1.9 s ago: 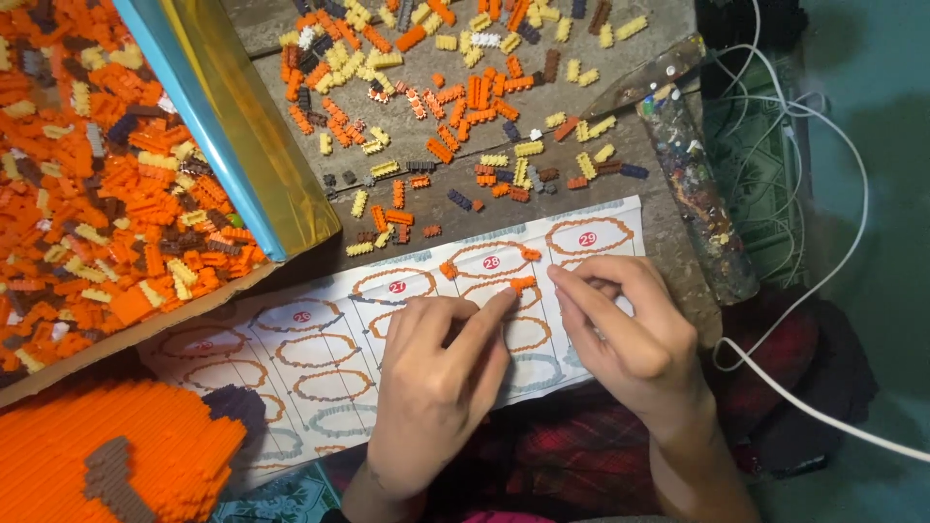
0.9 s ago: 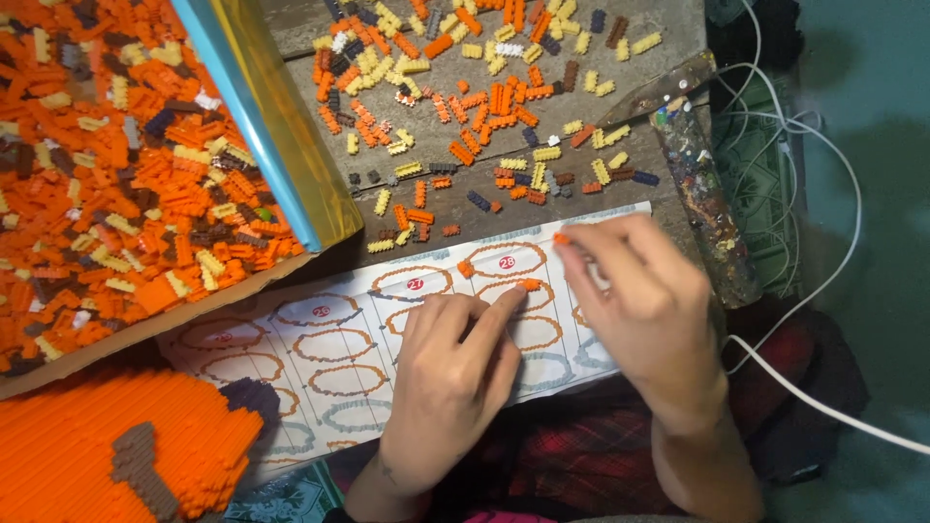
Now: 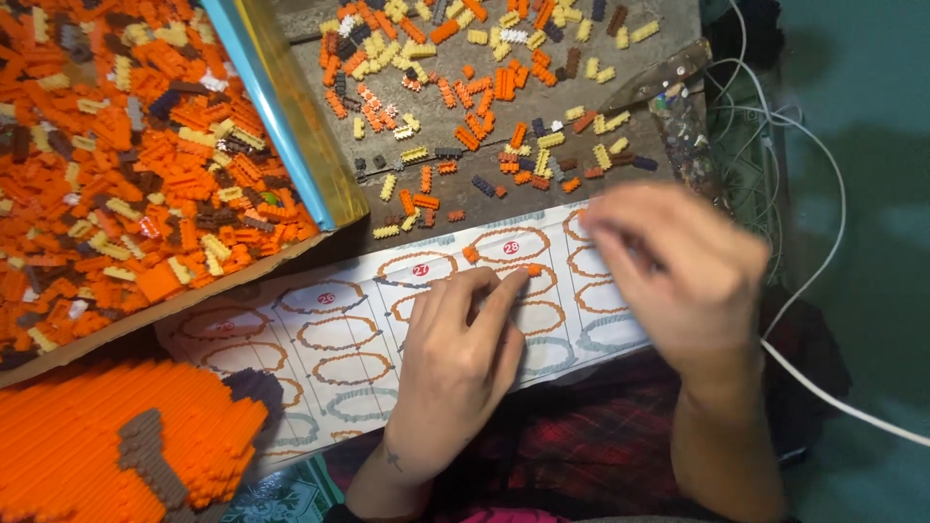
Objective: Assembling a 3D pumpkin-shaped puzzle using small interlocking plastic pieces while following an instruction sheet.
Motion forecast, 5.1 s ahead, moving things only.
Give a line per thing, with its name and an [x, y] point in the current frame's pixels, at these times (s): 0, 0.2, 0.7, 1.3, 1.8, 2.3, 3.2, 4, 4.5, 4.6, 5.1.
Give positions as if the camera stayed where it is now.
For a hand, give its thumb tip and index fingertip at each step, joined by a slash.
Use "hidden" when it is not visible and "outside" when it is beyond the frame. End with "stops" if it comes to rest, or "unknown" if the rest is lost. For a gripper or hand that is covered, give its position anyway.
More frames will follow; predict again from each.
small orange puzzle piece: [580, 215] [580, 252] [558, 267] [548, 266] [546, 267] [544, 269] hidden hidden hidden hidden hidden
right hand: [589, 215]/[591, 222] [586, 265]/[584, 250] [568, 282]/[569, 270] [557, 282]/[558, 270] [553, 282]/[560, 273] [559, 285]/[554, 274] [597, 259]/[605, 250] [569, 279]/[573, 272] [568, 280]/[572, 274] [566, 279]/[574, 277] [569, 279]/[570, 268]

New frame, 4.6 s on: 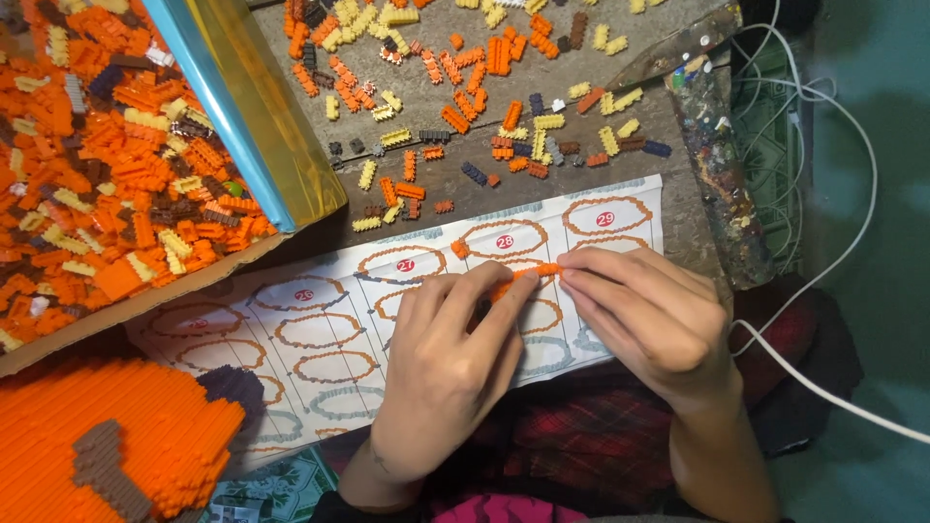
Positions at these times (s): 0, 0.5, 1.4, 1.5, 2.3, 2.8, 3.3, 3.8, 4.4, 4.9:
orange interlocking piece chain: [529, 272] [525, 276] [541, 292] [541, 292] [535, 291] [531, 294] [529, 295] [529, 293] [529, 298] [540, 300]
small orange puzzle piece: [461, 248] [461, 248] [582, 288] [583, 287] [582, 283] [546, 283] [542, 285] [539, 283] [537, 289] hidden
left hand: [516, 316]/[530, 273] [520, 315]/[528, 278] [519, 313]/[520, 288] [522, 312]/[519, 287] [513, 318]/[519, 286] [515, 319]/[520, 286] [515, 317]/[518, 285] [516, 316]/[518, 283] [525, 313]/[519, 292] [528, 317]/[519, 298]
right hand: [561, 282]/[570, 280] [564, 281]/[565, 270] [579, 294]/[588, 285] [581, 291]/[590, 283] [589, 281]/[593, 280] [555, 286]/[553, 277] [552, 288]/[547, 280] [546, 287]/[543, 282] [537, 304]/[542, 292] [551, 299]/[550, 292]

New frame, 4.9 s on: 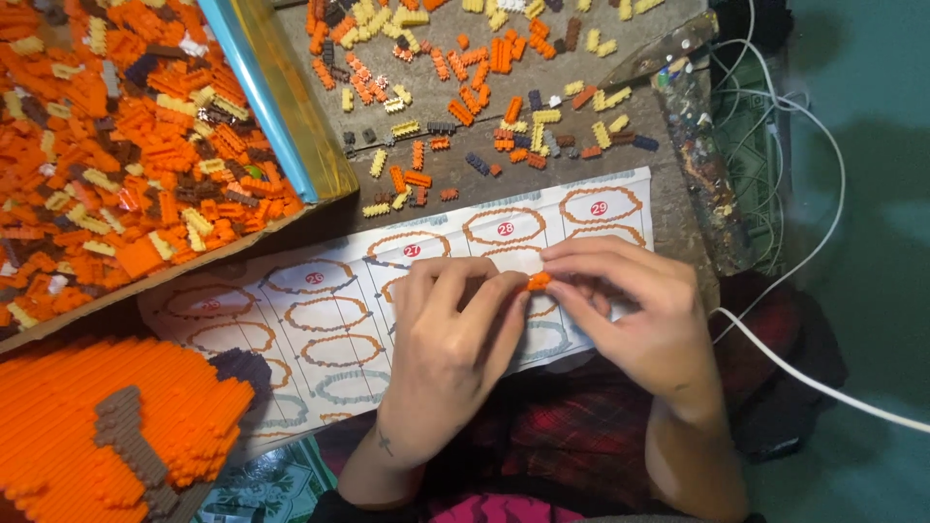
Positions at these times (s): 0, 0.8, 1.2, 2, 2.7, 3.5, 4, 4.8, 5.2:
orange interlocking piece chain: [536, 282] [526, 264] [526, 267] [525, 269] [525, 268] [529, 263] [526, 263] [522, 267] [517, 268]
small orange puzzle piece: hidden hidden hidden [486, 71] [507, 72] [637, 220] stops
right hand: [547, 282]/[546, 274] [540, 287]/[521, 258] [552, 208]/[554, 190] [489, 80]/[495, 39] [513, 82]/[532, 47] [653, 226]/[646, 220] [598, 275]/[578, 243] [549, 267]/[546, 262] [547, 266]/[544, 263]

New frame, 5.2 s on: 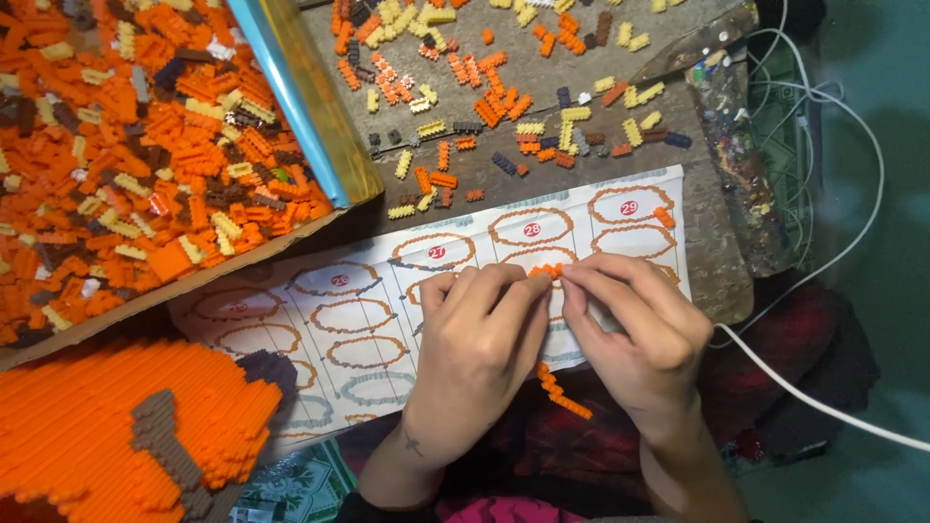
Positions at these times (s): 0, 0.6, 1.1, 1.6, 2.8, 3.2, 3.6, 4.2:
orange interlocking piece chain: [543, 272] [544, 274] [545, 276] [546, 278] [566, 286] stops
left hand: [547, 293]/[546, 287] [548, 297]/[546, 289] [549, 297]/[545, 290] [546, 299]/[544, 291] [551, 293]/[560, 284] [554, 295]/[557, 272] [554, 292]/[561, 268] [560, 290]/[560, 283]

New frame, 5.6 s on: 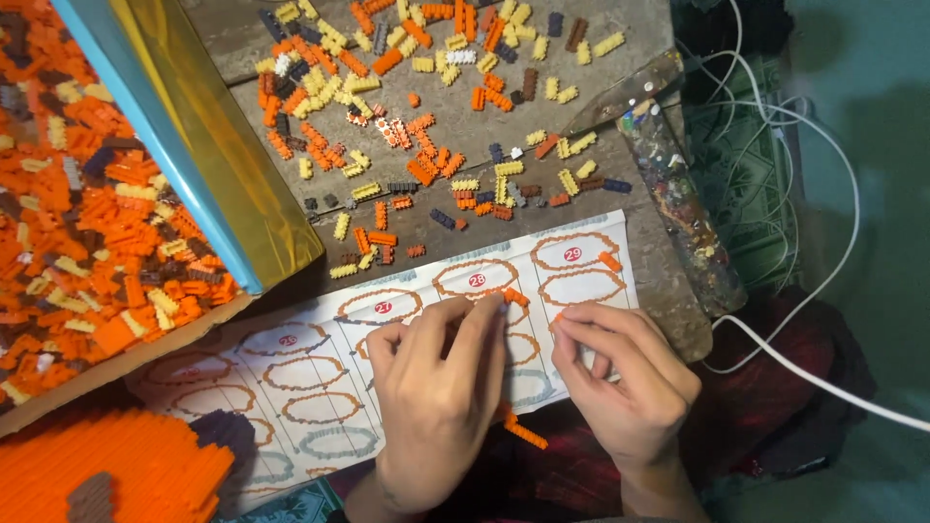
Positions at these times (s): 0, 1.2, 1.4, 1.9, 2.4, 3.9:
small orange puzzle piece: [609, 261] [609, 261] [609, 261] [608, 254] [561, 296] hidden
small orange puzzle piece: [559, 318] [523, 305] [522, 304] hidden hidden hidden
left hand: [507, 315]/[496, 297] [498, 321]/[500, 297] [499, 323]/[500, 299] [495, 321]/[498, 301] [501, 318]/[501, 302] [495, 327]/[493, 319]
right hand: [563, 317]/[564, 323] [536, 309]/[534, 317] [536, 310]/[533, 318] [594, 279]/[594, 285] [570, 301]/[565, 300] [447, 179]/[425, 147]

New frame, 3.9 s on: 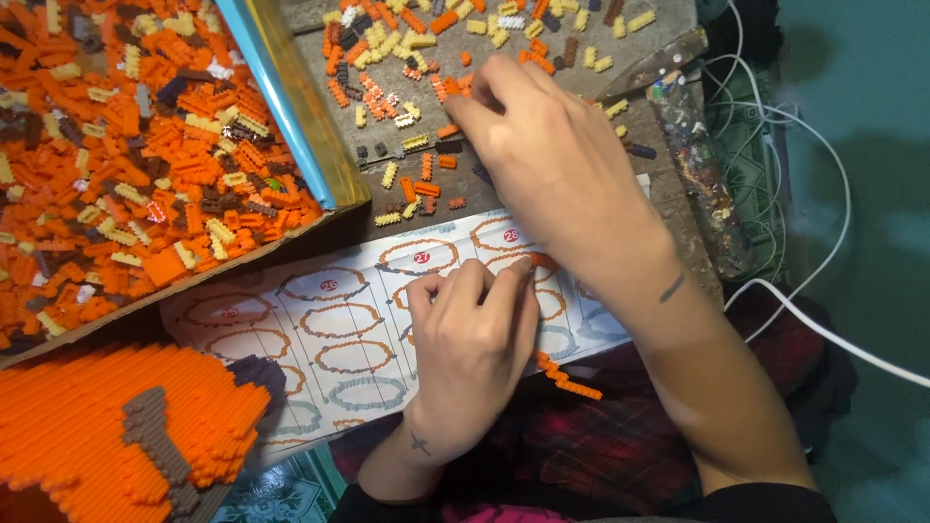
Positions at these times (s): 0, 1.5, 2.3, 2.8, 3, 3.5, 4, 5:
orange interlocking piece chain: [538, 261] [547, 257] [544, 248] [540, 244] [540, 243] [543, 246] [541, 248] [506, 279]
small orange puzzle piece: hidden hidden [601, 257] [606, 253] [605, 253] [577, 253] [574, 254] hidden
left hand: [526, 276]/[524, 268] [531, 272]/[528, 259] [536, 269]/[533, 243] [546, 275]/[558, 252] [547, 276]/[557, 251] [545, 277]/[555, 249] [550, 276]/[554, 250] [538, 277]/[526, 276]
right hand: [486, 136]/[469, 104] [635, 231]/[631, 226] [606, 268]/[608, 261] [615, 256]/[610, 244] [614, 258]/[609, 242] [584, 256]/[585, 254] [583, 260]/[584, 253] [462, 173]/[450, 156]

